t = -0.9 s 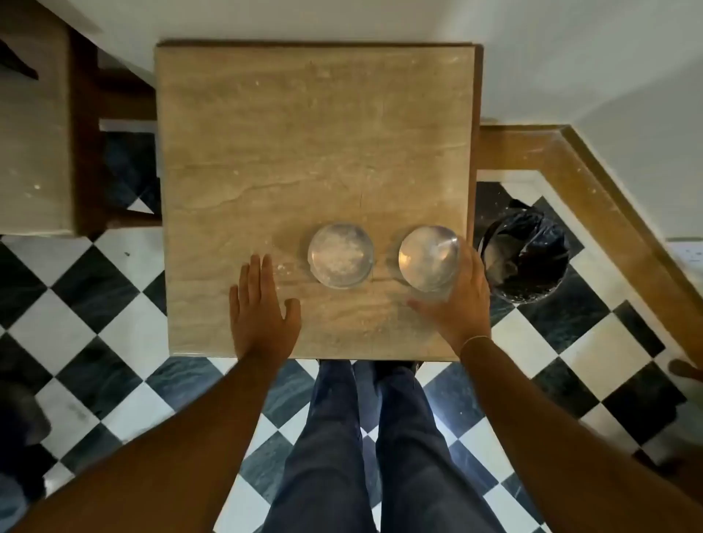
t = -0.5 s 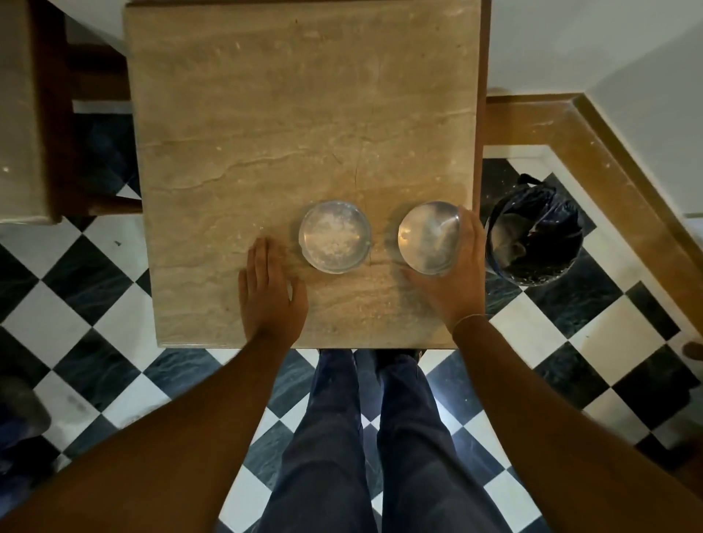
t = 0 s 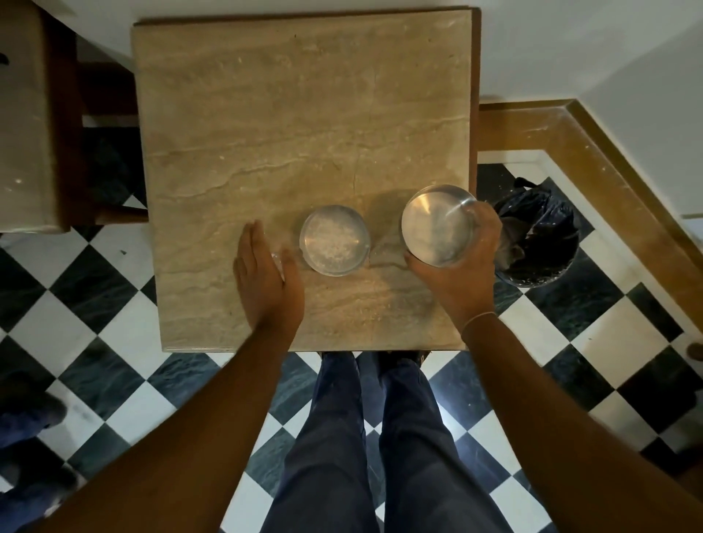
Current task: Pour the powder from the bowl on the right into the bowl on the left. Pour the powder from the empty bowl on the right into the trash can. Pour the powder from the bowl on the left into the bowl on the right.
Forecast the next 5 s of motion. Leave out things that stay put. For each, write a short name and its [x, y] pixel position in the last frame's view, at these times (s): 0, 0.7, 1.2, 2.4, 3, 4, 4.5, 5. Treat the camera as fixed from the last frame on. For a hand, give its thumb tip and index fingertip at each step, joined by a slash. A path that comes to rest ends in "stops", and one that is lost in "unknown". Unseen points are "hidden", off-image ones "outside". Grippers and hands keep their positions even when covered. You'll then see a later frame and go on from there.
round steel bowl: [440, 226] [416, 220] [492, 235] [555, 247] [574, 242] [425, 244] stops
round steel bowl: [334, 240] [334, 240] [334, 240] [334, 240] [334, 240] [340, 241] [353, 236] [486, 233]
left hand: [281, 250]/[254, 225] [360, 213]/[371, 209] [385, 210]/[385, 179] [335, 238]/[304, 198] [358, 246]/[312, 200] [366, 273]/[319, 202] [387, 267]/[328, 183] [424, 257]/[379, 190]
right hand: [404, 256]/[466, 204] [456, 192]/[410, 200] [531, 210]/[468, 211] [522, 234]/[576, 220] [614, 224]/[574, 230] [442, 219]/[444, 219] [445, 220]/[449, 216] [534, 207]/[468, 211]

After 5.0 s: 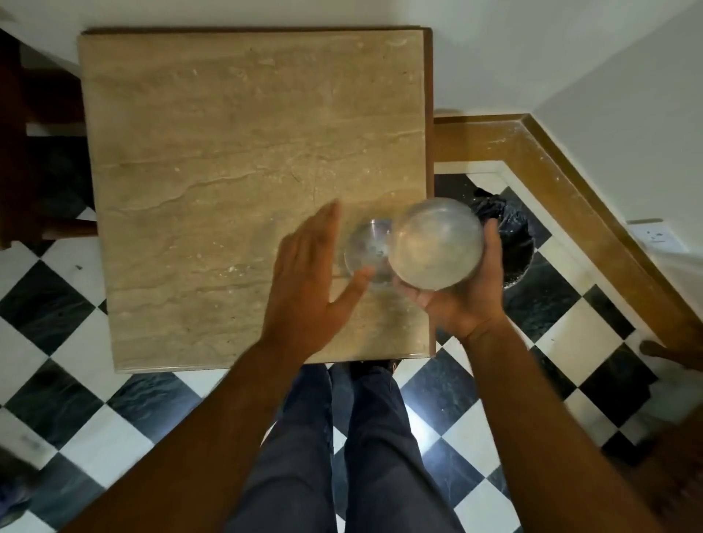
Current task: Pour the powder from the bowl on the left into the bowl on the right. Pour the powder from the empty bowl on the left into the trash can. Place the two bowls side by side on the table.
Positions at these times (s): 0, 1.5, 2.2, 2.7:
round steel bowl: [436, 244] [506, 239] [422, 259] [315, 246]
left hand: [374, 269]/[330, 203] [283, 273]/[250, 240] [402, 305]/[353, 203] [344, 278]/[293, 202]
right hand: [478, 219]/[420, 222] [480, 232]/[532, 214] [461, 215]/[409, 228] [418, 211]/[401, 226]

